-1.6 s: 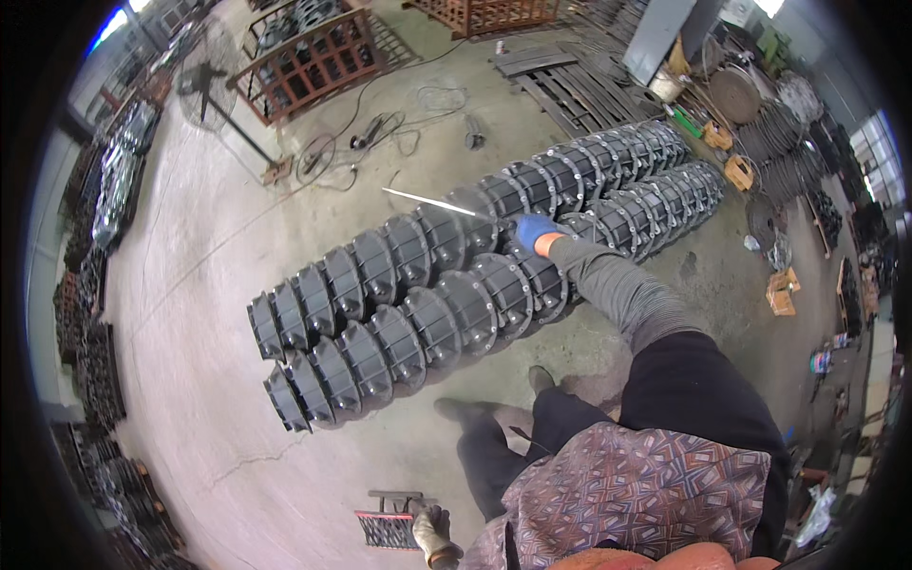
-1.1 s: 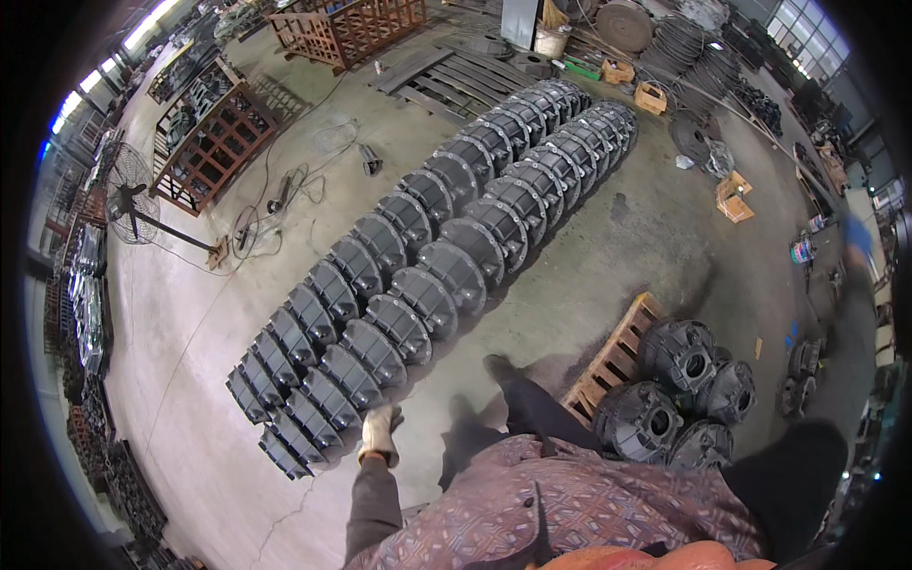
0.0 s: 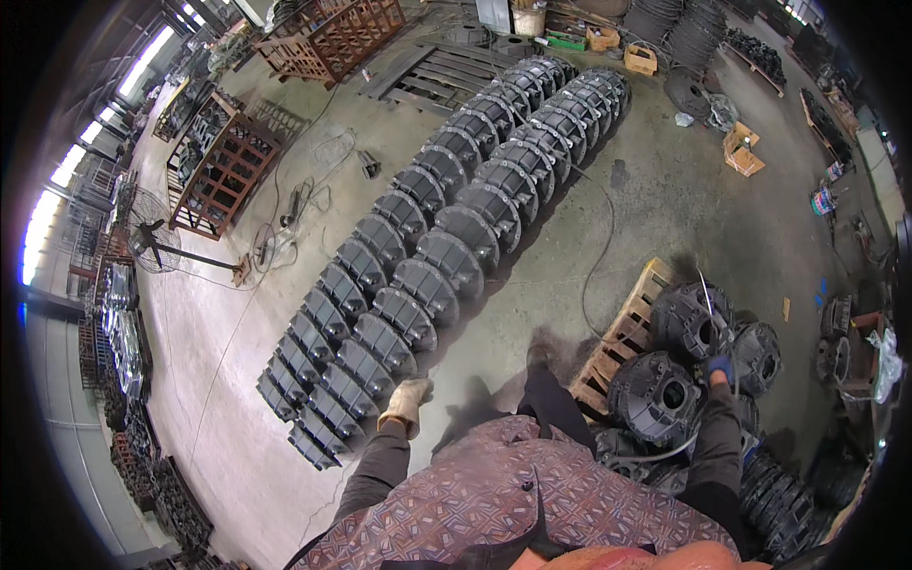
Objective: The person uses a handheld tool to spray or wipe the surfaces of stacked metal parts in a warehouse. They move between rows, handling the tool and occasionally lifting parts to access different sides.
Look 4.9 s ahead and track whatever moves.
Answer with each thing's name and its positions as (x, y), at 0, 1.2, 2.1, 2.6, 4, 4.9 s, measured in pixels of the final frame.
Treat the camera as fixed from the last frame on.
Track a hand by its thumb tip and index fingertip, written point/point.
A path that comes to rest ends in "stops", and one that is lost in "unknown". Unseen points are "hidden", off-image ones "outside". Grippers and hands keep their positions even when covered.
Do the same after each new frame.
spray gun with long metal nozzle: (714, 336) (633, 260) (718, 260) (719, 223) (752, 216) (687, 143)
long gray hose: (596, 271) (539, 277) (606, 215) (625, 184) (661, 9) (633, 125)
left hand: (431, 386)/(434, 386) (428, 383)/(429, 388) (463, 261)/(468, 254) (555, 169)/(557, 165) (685, 5)/(686, 0) (499, 225)/(498, 224)
right hand: (713, 358)/(715, 359) (648, 284)/(654, 284) (719, 271)/(723, 277) (727, 239)/(729, 244) (738, 218)/(739, 227) (694, 157)/(694, 155)

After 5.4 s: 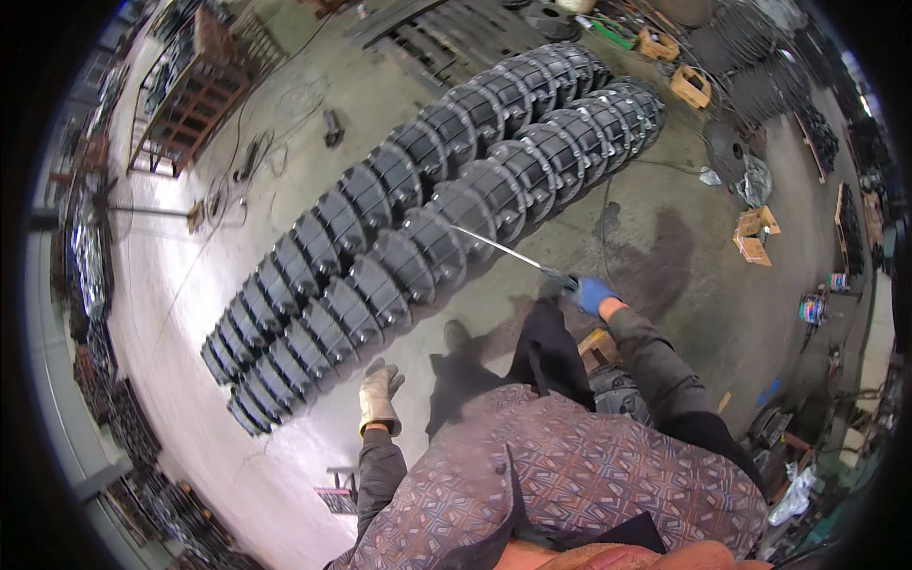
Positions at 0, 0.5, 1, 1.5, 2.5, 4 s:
spray gun with long metal nozzle: (544, 269) (353, 312) (280, 328) (273, 340) (249, 330) (214, 334)
long gray hose: (604, 235) (450, 330) (411, 374) hidden hidden hidden
left hand: (386, 372)/(386, 367) (424, 501)/(427, 499) (424, 511)/(427, 507) (397, 519)/(398, 520) (362, 534)/(362, 531) (315, 520)/(323, 519)
right hand: (561, 294)/(565, 289) (378, 326)/(381, 318) (305, 343)/(311, 338) (272, 333)/(276, 323) (248, 322)/(253, 315) (215, 334)/(220, 329)

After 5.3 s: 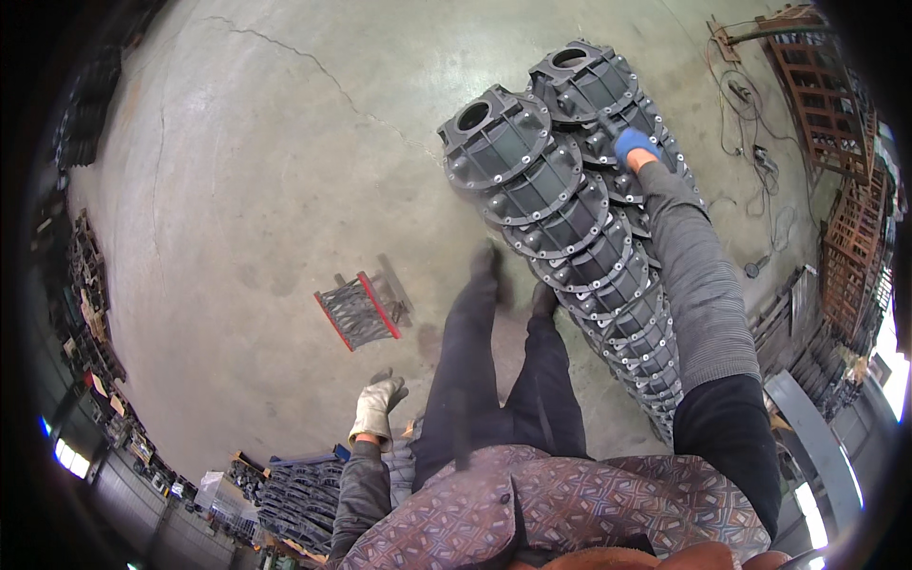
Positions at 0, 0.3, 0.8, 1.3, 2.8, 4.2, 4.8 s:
spray gun with long metal nozzle: (603, 120) (657, 144) (656, 212) (611, 191) (611, 233) (665, 313) (641, 331)
long gray hose: hidden hidden hidden (607, 385) hidden (612, 418) (617, 426)
left hand: (395, 385)/(388, 369) (396, 387)/(389, 370) (397, 377)/(388, 364) (429, 416)/(431, 411) (454, 465)/(455, 456) (488, 478)/(491, 472) (515, 486)/(514, 478)
right hand: (623, 135)/(628, 137) (665, 163)/(671, 165) (667, 232)/(672, 235) (640, 208)/(643, 205) (625, 248)/(632, 242) (681, 325)/(683, 319) (670, 331)/(670, 325)

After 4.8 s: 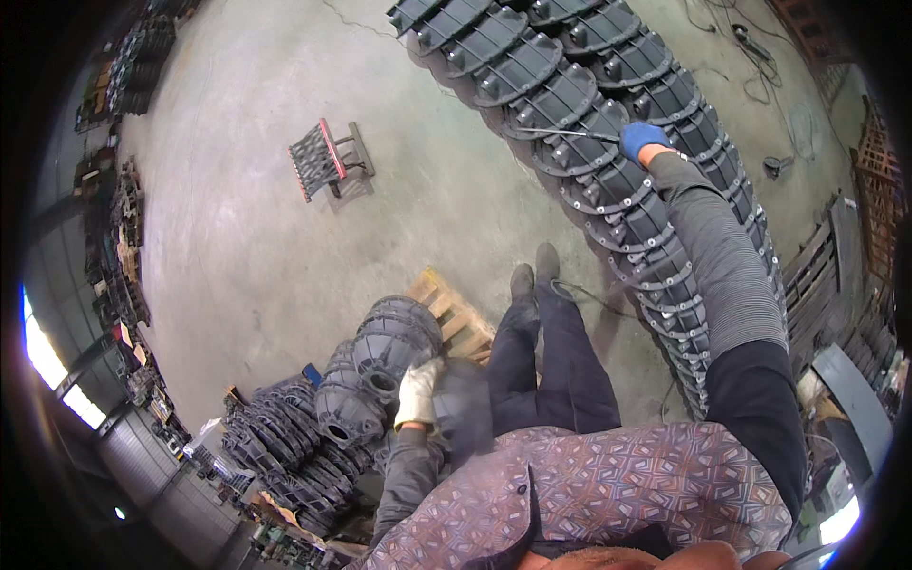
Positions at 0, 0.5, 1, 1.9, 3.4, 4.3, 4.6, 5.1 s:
spray gun with long metal nozzle: (596, 137) (666, 105) (720, 208) (705, 184) (721, 301) (665, 312) (646, 264) (620, 219)
long gray hose: (596, 299) (661, 274) (594, 287) (659, 375) (654, 386) (658, 435) (643, 423) (607, 389)
left hand: (437, 369)/(439, 360) (629, 312)/(619, 242) (515, 257)/(515, 249) (603, 329)/(604, 326) (614, 370)/(610, 367) (613, 421)/(613, 416) (599, 416)/(598, 409) (558, 373)/(558, 366)
right hand: (633, 130)/(637, 132) (655, 150)/(653, 165) (715, 238)/(717, 240) (703, 217)/(706, 216) (723, 321)/(725, 318) (682, 323)/(682, 317) (663, 279)/(664, 273) (637, 237)/(641, 232)

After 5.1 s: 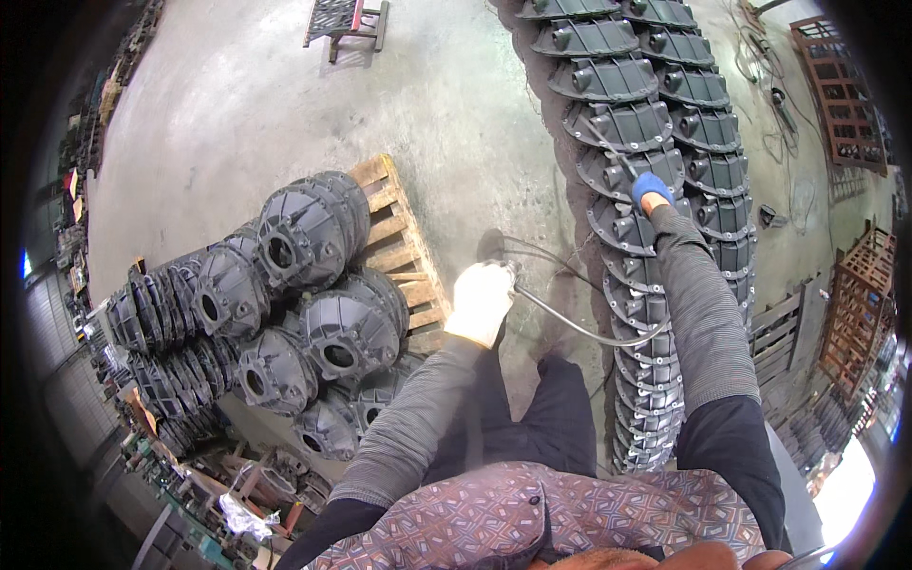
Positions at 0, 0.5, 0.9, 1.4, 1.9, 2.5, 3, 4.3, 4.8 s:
spray gun with long metal nozzle: (623, 160) (603, 80) (587, 35) (700, 273) (662, 289) (706, 313) (683, 318) (706, 331) (670, 346)
long gray hose: (570, 323) (549, 254) (552, 237) (580, 306) (619, 375) (598, 440) (573, 450) (626, 444) (594, 462)
left hand: (510, 281)/(513, 272) (485, 242)/(485, 240) (486, 239)/(485, 231) (523, 263)/(527, 254) (573, 354)/(580, 340) (558, 414)/(565, 401) (535, 429)/(542, 416) (594, 438)/(593, 430) (556, 461)/(552, 458)
right hand: (636, 183)/(640, 184) (614, 94)/(621, 97) (604, 59)/(613, 62) (694, 295)/(699, 300) (681, 311)/(683, 311) (690, 343)/(693, 341) (670, 346)/(672, 344) (698, 355)/(695, 357) (673, 365)/(674, 363)

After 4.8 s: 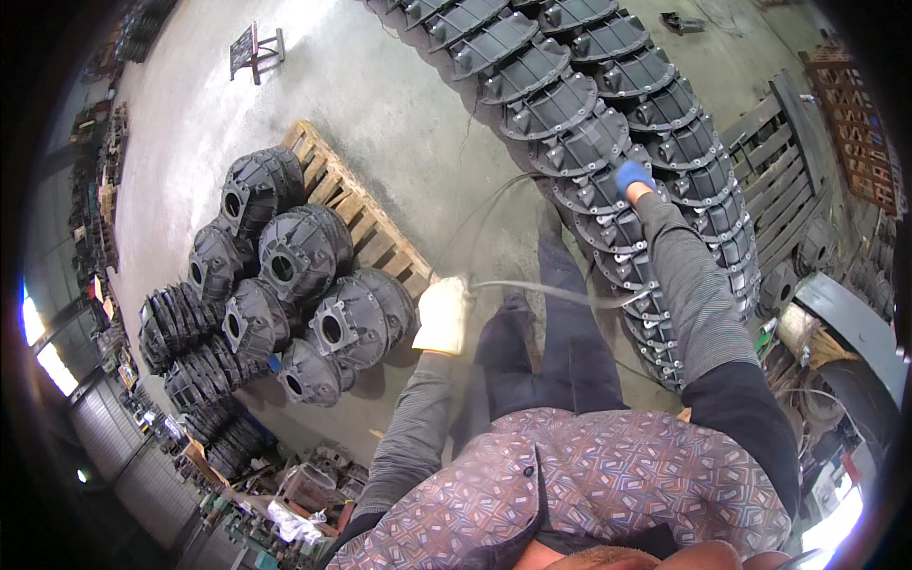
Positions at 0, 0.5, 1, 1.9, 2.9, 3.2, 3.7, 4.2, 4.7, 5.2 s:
spray gun with long metal nozzle: (606, 154) (623, 205) (594, 173) (645, 224) (657, 230) (680, 196) (681, 231) (631, 262) (685, 271) (662, 273)
long gray hose: (530, 286) (536, 325) (536, 342) (542, 329) (567, 339) (582, 360) (579, 399) (561, 395) (569, 404) (575, 417)
left hand: (466, 288)/(462, 288) (467, 323)/(465, 320) (481, 335)/(478, 329) (487, 317)/(487, 309) (516, 334)/(510, 333) (533, 365)/(527, 367) (518, 406)/(515, 399) (513, 434)/(509, 429) (518, 432)/(517, 422) (536, 433)/(531, 423)
right hand: (622, 173)/(626, 174) (644, 212)/(647, 213) (615, 196)/(619, 195) (652, 244)/(661, 245) (669, 242)/(670, 244) (677, 221)/(682, 220) (670, 262)/(670, 262) (656, 271)/(658, 269) (688, 285)/(691, 283) (664, 296)/(667, 292)

